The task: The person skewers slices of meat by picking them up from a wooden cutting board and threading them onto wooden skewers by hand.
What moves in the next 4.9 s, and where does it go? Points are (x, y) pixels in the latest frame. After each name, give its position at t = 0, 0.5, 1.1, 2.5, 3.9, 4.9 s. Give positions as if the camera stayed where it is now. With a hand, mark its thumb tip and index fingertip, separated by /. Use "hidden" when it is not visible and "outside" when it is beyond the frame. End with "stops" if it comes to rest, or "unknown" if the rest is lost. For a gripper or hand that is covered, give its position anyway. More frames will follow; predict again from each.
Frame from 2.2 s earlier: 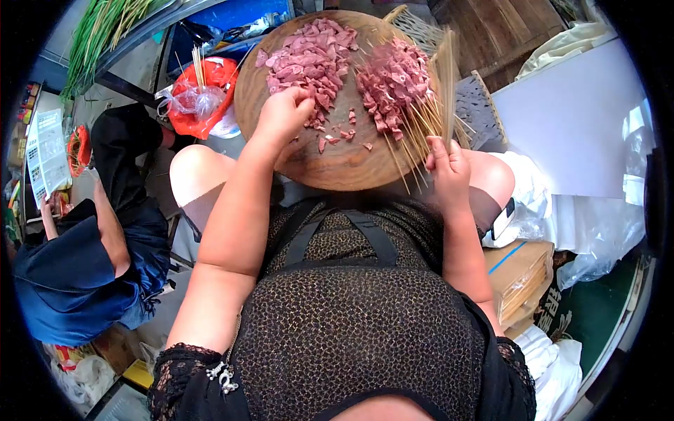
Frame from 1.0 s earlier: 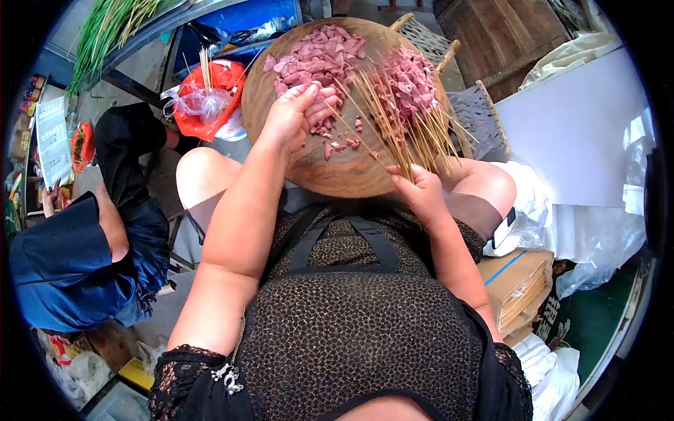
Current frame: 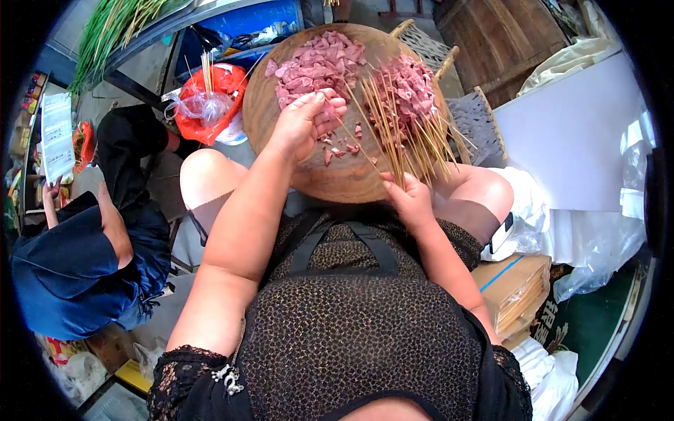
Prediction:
bundle of wooden skewers: (388, 133) (387, 128) (409, 136) (382, 136) (387, 134) (391, 131)
single wooden skewer: (358, 143) (356, 137) (374, 137) (355, 156) (358, 150) (361, 143)
slice of raw meat: (327, 105) (340, 113) (362, 118) hidden hidden hidden
slice of raw meat: hidden hidden hidden (302, 94) (314, 102) (328, 100)
left hand: (320, 95)/(332, 93) (334, 105)/(346, 104) (311, 105)/(319, 97) (299, 86)/(303, 86) (311, 93)/(307, 84) (319, 90)/(331, 90)
right hand: (386, 184)/(383, 177) (384, 178)/(379, 171) (399, 184)/(396, 177) (381, 187)/(377, 181) (387, 186)/(383, 180) (390, 179)/(386, 173)

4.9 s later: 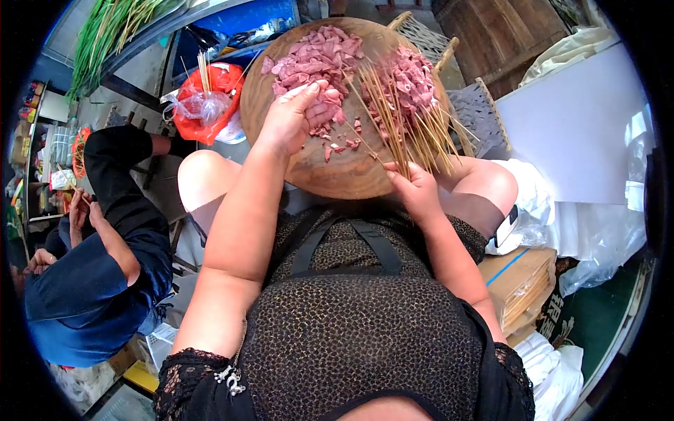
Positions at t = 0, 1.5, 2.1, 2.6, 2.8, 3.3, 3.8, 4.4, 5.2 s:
bundle of wooden skewers: (391, 125) (384, 114) (397, 103) (385, 106) (368, 109) (367, 112) (367, 112) (371, 108) (391, 100)
single wooden skewer: (360, 138) (349, 121) (361, 104) (351, 110) (337, 124) (334, 123) (334, 122) (339, 120) (357, 104)
slice of raw meat: (324, 95) (346, 118) (369, 119) (362, 124) (352, 138) (350, 139) (352, 137) (356, 137) (371, 124)
slice of raw meat: hidden hidden (320, 104) (311, 94) (299, 86) (297, 84) (305, 93) (338, 113) (358, 105)
left hand: (315, 86)/(327, 85) (342, 106)/(352, 107) (315, 108)/(322, 97) (310, 88)/(313, 88) (299, 85)/(304, 75) (287, 77)/(296, 77) (295, 86)/(302, 85) (330, 103)/(338, 107) (313, 86)/(309, 85)
right hand: (391, 174)/(386, 168) (373, 162)/(370, 158) (387, 146)/(384, 140) (384, 150)/(378, 146) (373, 158)/(368, 154) (372, 160)/(367, 156) (377, 157)/(372, 152) (378, 158)/(372, 154) (388, 148)/(384, 143)

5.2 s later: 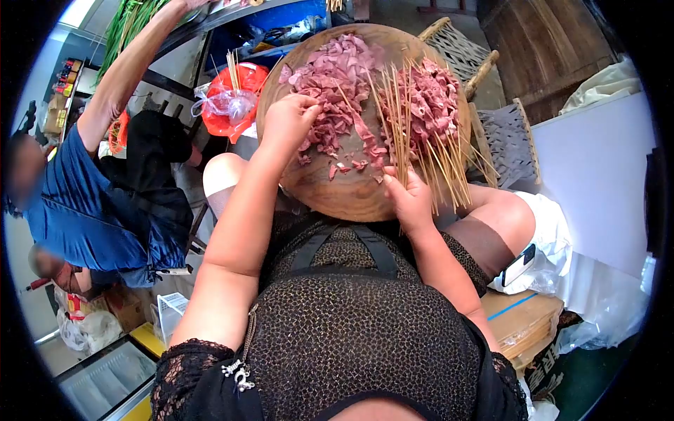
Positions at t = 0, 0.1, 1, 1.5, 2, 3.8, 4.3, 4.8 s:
bundle of wooden skewers: (398, 126) (387, 131) (378, 139) (379, 136) (381, 134) (413, 129) (414, 130) (376, 139)
single wooden skewer: (361, 128) (351, 135) (346, 146) (344, 143) (347, 143) (382, 131) (382, 132) (342, 150)
slice of raw meat: (374, 151) (365, 156) (361, 165) (361, 164) (361, 160) (388, 150) (390, 151) (360, 169)
slice of raw meat: (362, 129) (352, 137) (349, 151) (349, 151) (351, 150) (382, 133) (382, 135) (349, 157)
slice of raw meat: (320, 109) (310, 103) (304, 106) (313, 107) (322, 103) (374, 119) (375, 121) (336, 145)
slice of raw meat: hidden hidden hidden hidden hidden (315, 147) (316, 149) (309, 109)
left hand: (317, 106)/(315, 104) (313, 103)/(318, 103) (296, 99)/(304, 98) (306, 103)/(310, 100) (313, 97)/(320, 94) (312, 143)/(307, 135) (312, 150)/(311, 140) (298, 104)/(307, 98)
right hand: (388, 178)/(385, 171) (383, 183)/(380, 176) (380, 192)/(378, 183) (382, 190)/(380, 182) (383, 188)/(380, 181) (398, 177)/(396, 169) (398, 178)/(396, 171) (379, 192)/(375, 184)

